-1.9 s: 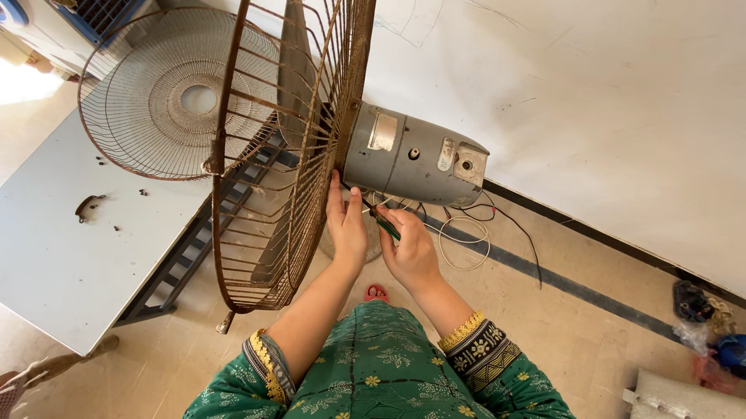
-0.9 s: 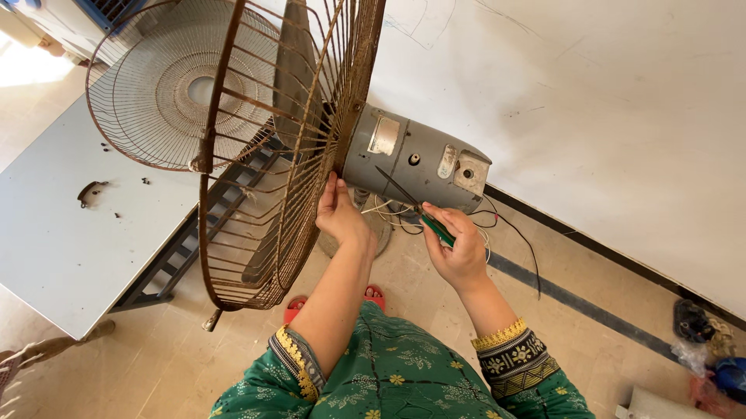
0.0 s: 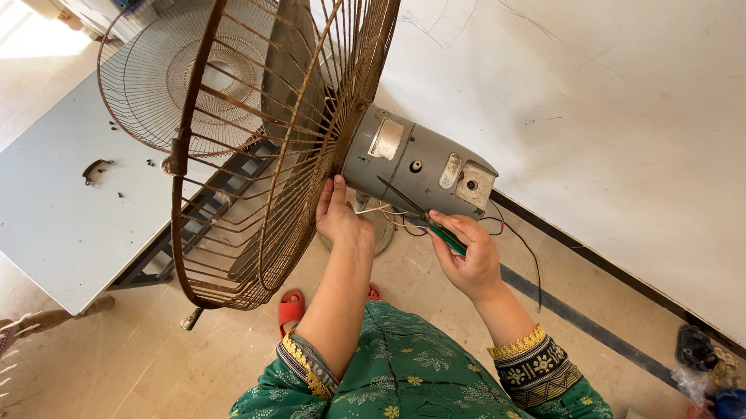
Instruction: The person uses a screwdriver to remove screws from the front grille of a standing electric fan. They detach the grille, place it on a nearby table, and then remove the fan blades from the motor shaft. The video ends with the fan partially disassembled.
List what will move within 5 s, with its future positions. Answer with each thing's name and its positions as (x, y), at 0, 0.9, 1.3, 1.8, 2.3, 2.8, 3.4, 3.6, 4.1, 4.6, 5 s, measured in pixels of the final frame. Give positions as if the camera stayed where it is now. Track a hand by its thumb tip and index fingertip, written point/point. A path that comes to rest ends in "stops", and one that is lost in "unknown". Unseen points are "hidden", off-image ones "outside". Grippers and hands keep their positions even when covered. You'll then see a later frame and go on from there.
green-handled screwdriver: (428, 220) (427, 221) (428, 223) (426, 223) (445, 207) (474, 242) (45, 241) (52, 209) (92, 109) (136, 86) (171, 109)
standing fan with rusty rear grille: (346, 137) (345, 135) (344, 136) (345, 138) (360, 124) stops
small dark screw: hidden hidden hidden hidden (382, 234) hidden hidden outside outside (3, 47) (87, 78)
left hand: (340, 179)/(331, 179) (332, 172)/(331, 175) (331, 172)/(329, 176) (334, 178)/(333, 180) (394, 227)/(384, 222) (341, 306)/(305, 314) (53, 231)/(23, 226) (56, 202)/(36, 196) (38, 129)/(32, 125) (123, 133)/(123, 132) (160, 147)/(161, 146)
right hand: (431, 232)/(455, 218) (428, 232)/(451, 218) (430, 234)/(453, 218) (429, 235)/(451, 220) (446, 223)/(481, 213) (467, 260)/(531, 297) (73, 266)/(52, 269) (77, 231)/(54, 228) (96, 137)/(113, 112) (131, 102)/(148, 85) (166, 119)/(180, 104)

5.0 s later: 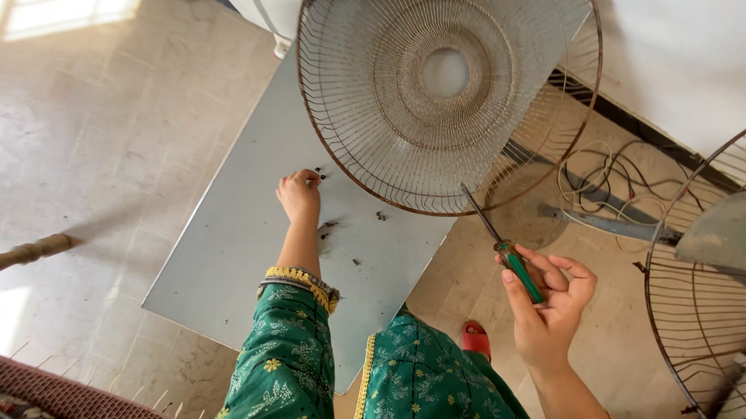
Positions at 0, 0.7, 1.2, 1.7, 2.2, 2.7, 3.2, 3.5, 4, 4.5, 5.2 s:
green-handled screwdriver: (505, 248) (543, 266) outside outside outside outside outside outside outside outside outside
standing fan with rusty rear grille: (725, 274) (725, 274) (725, 274) (725, 274) outside (720, 224) outside outside outside outside (742, 281)
small dark screw: (309, 182) (254, 181) stops
left hand: (315, 181)/(316, 180) (308, 207)/(306, 203) (463, 287)/(457, 278) outside outside outside unknown
right hand: (509, 276)/(552, 260) (546, 298)/(599, 285) outside outside outside outside outside outside outside outside outside

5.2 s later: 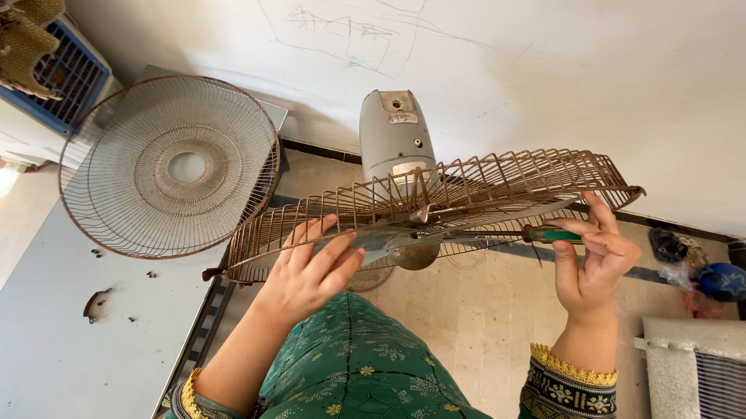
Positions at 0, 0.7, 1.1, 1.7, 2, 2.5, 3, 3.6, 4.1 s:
green-handled screwdriver: (530, 234) (483, 242) (454, 231) (444, 231) (443, 231) (444, 229) (445, 231) (433, 233) hidden
left hand: (351, 260)/(359, 249) (393, 264)/(385, 254) (398, 267)/(385, 262) (393, 256)/(396, 263) (397, 260)/(396, 264) (394, 261)/(395, 264) (391, 258)/(391, 260) (379, 252)/(393, 261) (363, 245)/(390, 264)
right hand: (555, 235)/(592, 236) (506, 264)/(521, 247) (493, 258)/(466, 225) (480, 236)/(457, 204) (480, 236)/(458, 204) (479, 235)/(457, 201) (467, 238)/(449, 201) (437, 240)/(441, 201) (448, 242)/(432, 215)

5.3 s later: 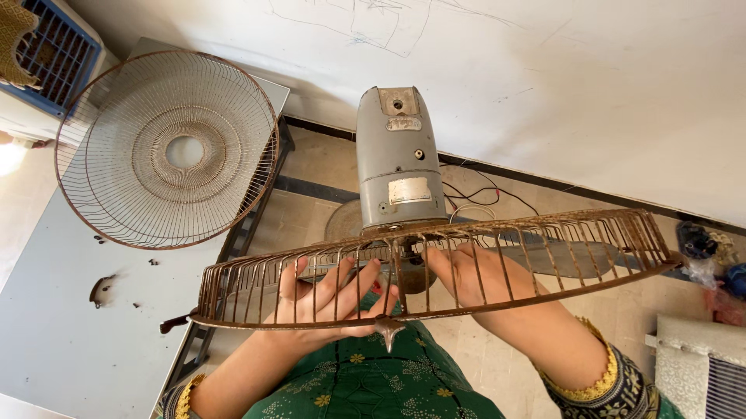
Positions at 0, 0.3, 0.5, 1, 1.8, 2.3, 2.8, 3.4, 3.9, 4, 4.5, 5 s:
left hand: (377, 288)/(389, 284) (371, 284)/(384, 284) (370, 283)/(386, 283) (369, 277)/(389, 284) (379, 286)/(385, 280) (375, 282)/(385, 279) (370, 279)/(387, 278) (378, 289)/(386, 279) (380, 286)/(385, 276) (378, 286)/(385, 276) (385, 295)/(378, 299) (383, 291)/(397, 305)
right hand: (467, 267)/(439, 242) (460, 256)/(429, 242) (456, 262)/(421, 250) (452, 260)/(416, 248) (455, 262)/(415, 248) (455, 260)/(414, 246) (456, 262)/(413, 248) (455, 261)/(410, 246) (457, 264)/(411, 248) (456, 267)/(410, 251) (448, 281)/(433, 242) (437, 277)/(484, 244)

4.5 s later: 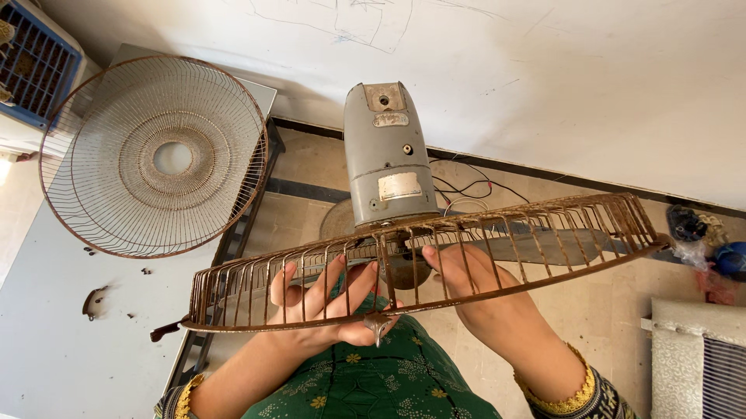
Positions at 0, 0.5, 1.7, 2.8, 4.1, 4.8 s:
green-handled screwdriver: (427, 256) (440, 265) (437, 268) (435, 257) (432, 262) (442, 264)
left hand: (385, 299)/(378, 304) (382, 294)/(397, 309) (389, 299)/(405, 317) (391, 301)/(398, 314) (363, 269)/(404, 318) (378, 285)/(401, 315)
right hand: (448, 282)/(431, 244) (436, 278)/(482, 244) (454, 277)/(512, 238) (445, 275)/(483, 238) (436, 279)/(444, 257) (453, 276)/(468, 256)

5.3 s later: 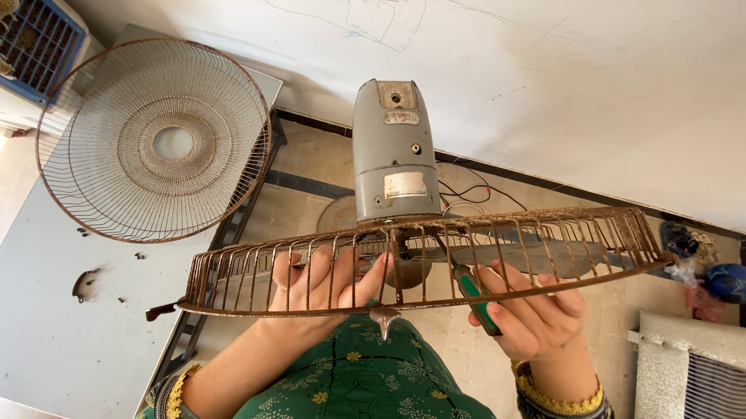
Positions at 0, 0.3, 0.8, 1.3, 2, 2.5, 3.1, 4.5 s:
green-handled screwdriver: (463, 277) (460, 269) (459, 266) (561, 348) (576, 290) (608, 274) (611, 277) (517, 273)
standing fan with rusty rear grille: (400, 232) (398, 231) (399, 233) (398, 227) (405, 236) (410, 238) (415, 239) (400, 228)
left hand: (361, 266)/(382, 253) (360, 268)/(385, 253) (365, 272)/(387, 244) (371, 275)/(390, 248) (329, 269)/(342, 269) (299, 267)/(320, 253) (289, 268)/(306, 253) (395, 275)/(418, 242)
right hand: (471, 312)/(497, 295) (472, 304)/(498, 289) (467, 298)/(499, 286) (592, 392)/(629, 361) (565, 260)/(601, 253) (587, 239)/(613, 251) (585, 243)/(611, 255) (445, 278)/(433, 269)

